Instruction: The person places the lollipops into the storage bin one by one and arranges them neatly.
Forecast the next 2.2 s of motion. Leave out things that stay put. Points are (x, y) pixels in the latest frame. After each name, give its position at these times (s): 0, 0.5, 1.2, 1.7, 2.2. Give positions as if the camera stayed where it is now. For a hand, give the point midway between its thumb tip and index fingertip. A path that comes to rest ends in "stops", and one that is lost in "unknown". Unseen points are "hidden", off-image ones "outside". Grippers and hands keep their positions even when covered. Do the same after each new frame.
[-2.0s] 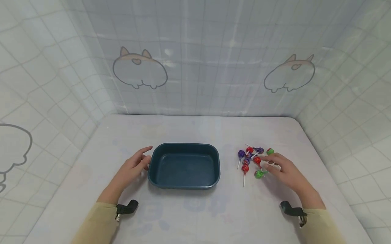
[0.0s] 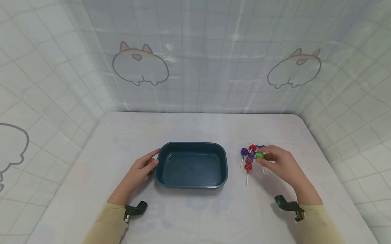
green lollipop: (259, 157) (240, 148) (212, 149) (198, 153) (189, 148)
right hand: (253, 158) (233, 149) (205, 150) (191, 154) (181, 151)

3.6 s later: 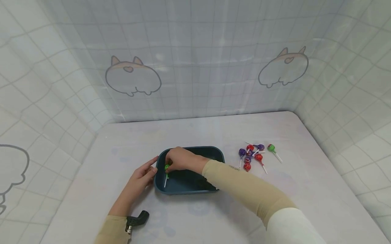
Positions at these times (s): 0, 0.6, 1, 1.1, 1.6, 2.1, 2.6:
right hand: (160, 171) (158, 174) (158, 175) (158, 175) (158, 175) (158, 166) (172, 151)

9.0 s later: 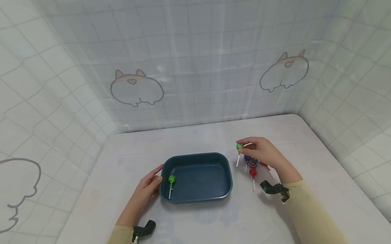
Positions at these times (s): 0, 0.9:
green lollipop: (239, 148) (213, 151)
right hand: (233, 148) (206, 152)

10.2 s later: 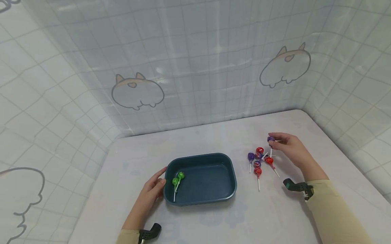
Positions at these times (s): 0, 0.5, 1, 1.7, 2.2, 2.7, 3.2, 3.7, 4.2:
purple lollipop: (271, 140) (265, 142) (258, 141) (235, 142) (220, 144) (201, 150) (188, 157) (184, 171) (185, 178)
right hand: (265, 140) (260, 142) (252, 141) (229, 142) (214, 145) (196, 151) (181, 160) (177, 173) (178, 181)

